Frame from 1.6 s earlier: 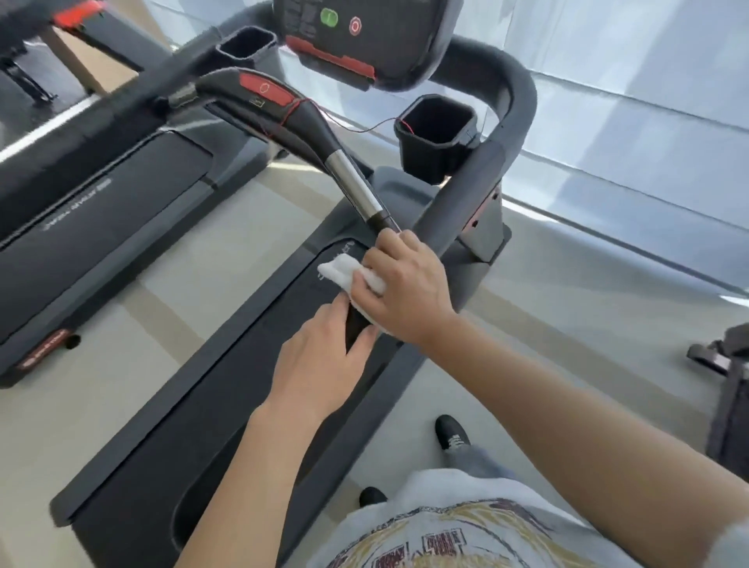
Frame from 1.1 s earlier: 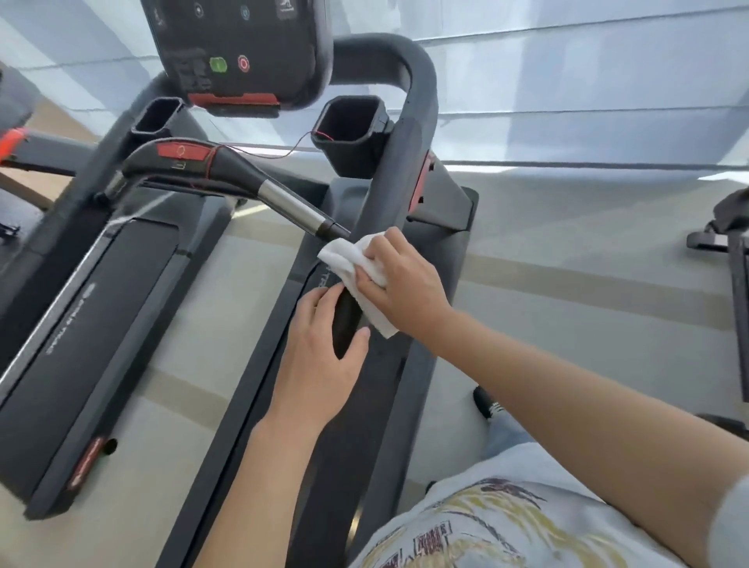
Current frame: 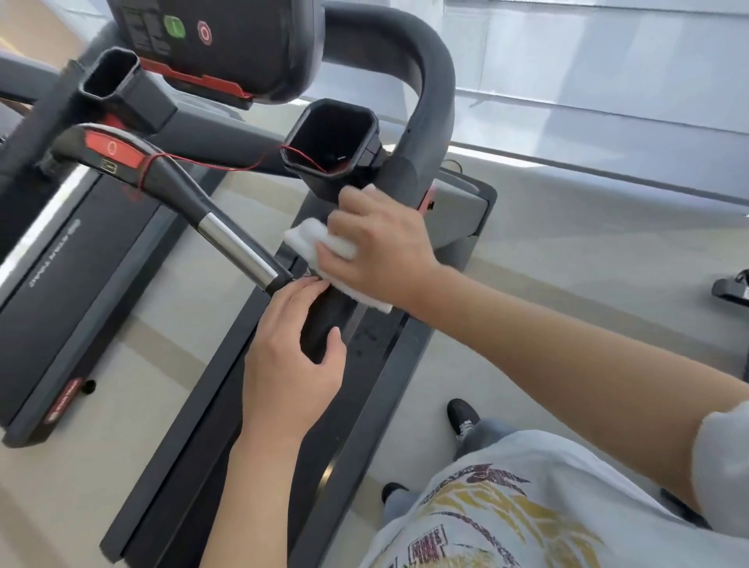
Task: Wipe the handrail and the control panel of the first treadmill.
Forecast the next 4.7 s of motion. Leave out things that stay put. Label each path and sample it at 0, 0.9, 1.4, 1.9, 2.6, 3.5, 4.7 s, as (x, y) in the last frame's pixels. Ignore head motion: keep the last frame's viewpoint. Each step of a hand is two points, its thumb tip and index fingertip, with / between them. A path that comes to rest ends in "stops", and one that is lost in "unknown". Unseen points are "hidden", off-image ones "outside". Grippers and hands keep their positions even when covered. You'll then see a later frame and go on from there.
white cleaning cloth: (325, 252) (348, 289) (407, 185) (356, 282) (328, 314) (189, 463) (251, 386)
left hand: (331, 332)/(327, 288) (320, 368)/(317, 308) (316, 365)/(315, 309) (314, 366)/(313, 309) (292, 408)/(285, 348) outside/(140, 562) (266, 442)/(240, 407)
right hand: (324, 235)/(350, 241) (356, 281)/(362, 276) (422, 178)/(418, 196) (367, 268)/(372, 266) (340, 305)/(341, 313) (181, 449)/(216, 457) (229, 372)/(266, 367)

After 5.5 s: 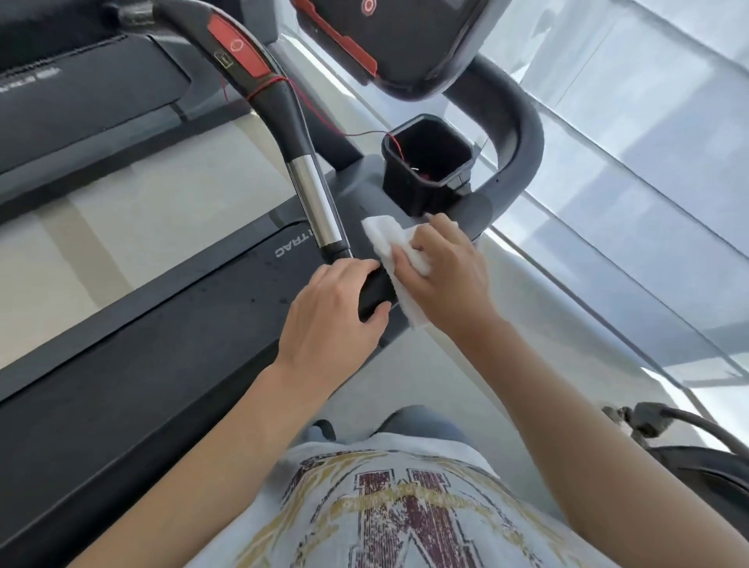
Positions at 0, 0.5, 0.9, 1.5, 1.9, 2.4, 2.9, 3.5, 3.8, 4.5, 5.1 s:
white cleaning cloth: (396, 255) (442, 221) (518, 157) (529, 125) (476, 188) (428, 174) (394, 142) (469, 142) (439, 123) (421, 133) (441, 126)
left hand: (386, 302)/(375, 264) (442, 256)/(425, 222) (473, 222)/(440, 209) (466, 206)/(437, 219) (470, 205)/(444, 216) (424, 210)/(426, 242) (423, 210)/(419, 241) stops
right hand: (399, 249)/(421, 260) (444, 208)/(459, 215) (519, 143)/(527, 154) (530, 116)/(538, 132) (483, 195)/(492, 190) (421, 168)/(428, 155) (378, 128)/(392, 126) (468, 146)/(478, 134) (437, 103)/(446, 105) (421, 105)/(424, 110) (434, 113)/(444, 122)

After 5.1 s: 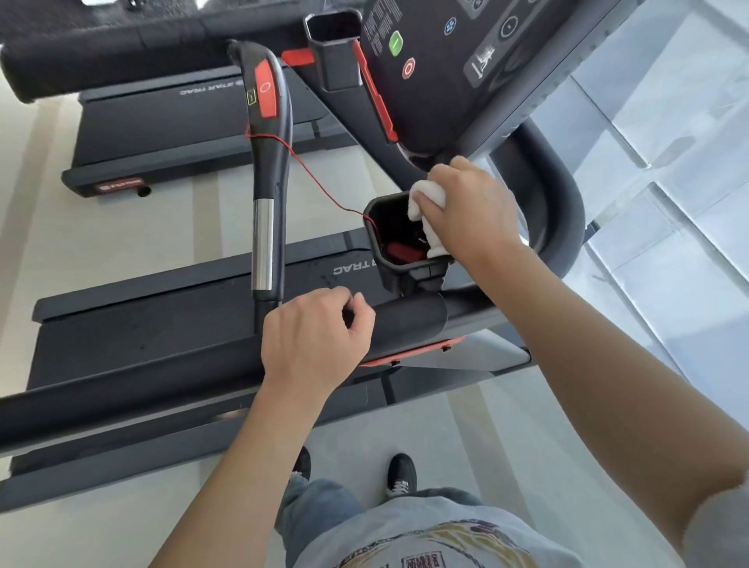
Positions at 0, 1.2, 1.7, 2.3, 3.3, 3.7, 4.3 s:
white cleaning cloth: (428, 207) (428, 310) (268, 342) (236, 306) (254, 140) (246, 271) (240, 310)
left hand: (353, 293)/(341, 326) (351, 298)/(340, 331) (224, 358)/(242, 336) (207, 300)/(224, 300) (220, 277)/(233, 251) (211, 276)/(218, 277) (206, 273)/(212, 250)
right hand: (420, 192)/(436, 204) (412, 314)/(436, 318) (261, 345)/(284, 347) (222, 306)/(245, 305) (239, 118)/(265, 123) (241, 268)/(248, 262) (243, 312)/(248, 312)

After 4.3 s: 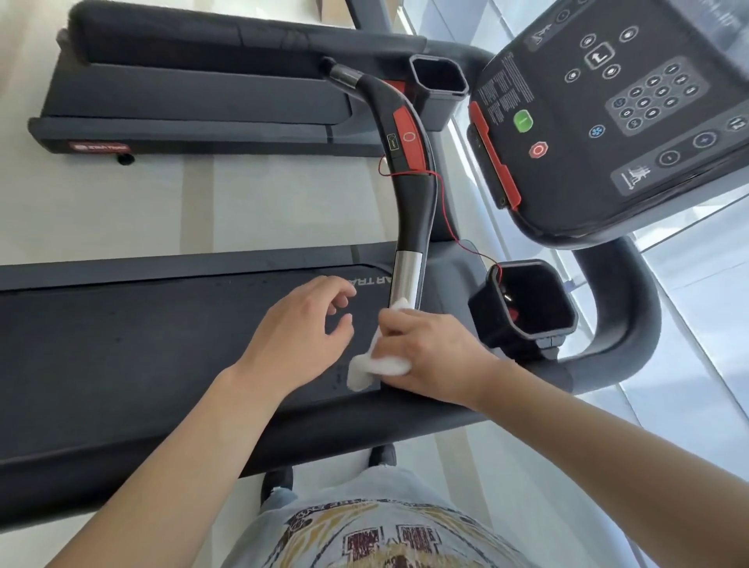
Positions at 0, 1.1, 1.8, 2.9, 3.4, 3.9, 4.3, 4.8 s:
white cleaning cloth: (378, 358) (401, 267) (448, 199) (375, 98) (374, 89) (398, 126) (429, 190) (405, 262)
left hand: (347, 316)/(354, 293) (360, 394)/(357, 406) (401, 247)/(400, 219) (422, 230)/(400, 190) (423, 229)/(401, 189) (423, 228)/(402, 194) (426, 247)/(404, 194) (406, 314)/(401, 296)
right hand: (382, 361)/(386, 361) (387, 263)/(403, 258) (445, 186)/(451, 189) (372, 84)/(377, 84) (372, 70)/(382, 68) (400, 117)/(413, 125) (434, 183)/(438, 186) (406, 253)/(416, 240)

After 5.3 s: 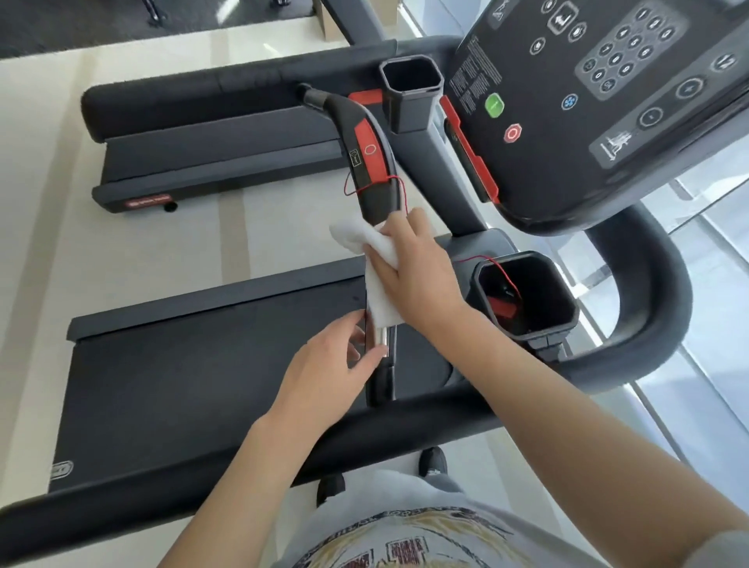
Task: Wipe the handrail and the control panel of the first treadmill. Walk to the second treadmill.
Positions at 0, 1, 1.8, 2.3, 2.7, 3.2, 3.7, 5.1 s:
white cleaning cloth: (372, 255) (358, 374) (254, 452) (282, 451) (90, 506) outside outside outside
left hand: (385, 343)/(378, 314) (325, 453)/(335, 416) (223, 497)/(214, 454) (188, 521)/(180, 473) (59, 560)/(29, 514) outside outside outside
right hand: (372, 245)/(388, 241) (360, 376)/(372, 370) (254, 462)/(283, 454) (285, 454)/(315, 466) (108, 506)/(126, 520) (16, 566)/outside outside outside

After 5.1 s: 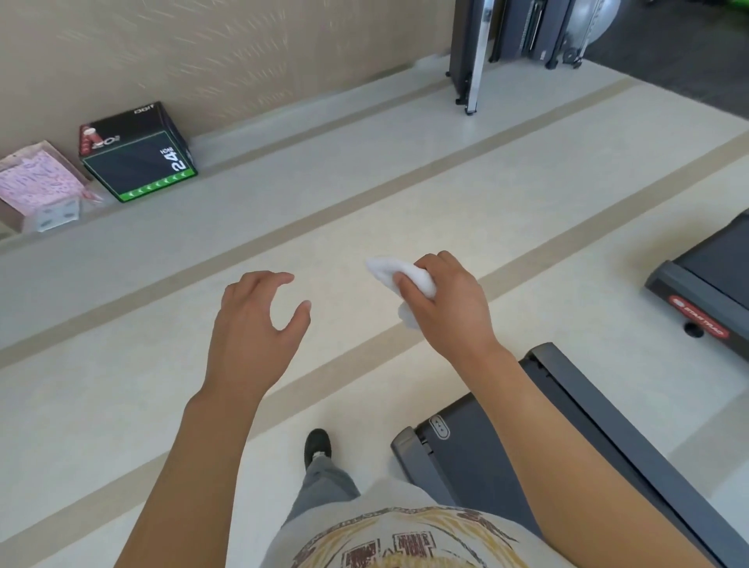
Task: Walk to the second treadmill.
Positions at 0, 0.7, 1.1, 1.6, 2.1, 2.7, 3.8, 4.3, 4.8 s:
white cleaning cloth: (403, 282) (380, 181) (358, 147) (392, 131) (499, 111) (586, 91) (671, 69) outside outside
left hand: (302, 303)/(291, 278) (321, 174)/(321, 162) (303, 144)/(306, 133) (336, 126)/(339, 118) (439, 102)/(441, 94) (535, 76)/(539, 69) (642, 43)/(655, 40) outside outside
right hand: (407, 274)/(416, 288) (382, 172)/(387, 185) (360, 139)/(365, 151) (394, 124)/(398, 134) (502, 106)/(503, 116) (590, 87)/(588, 96) (676, 65)/(671, 72) outside outside

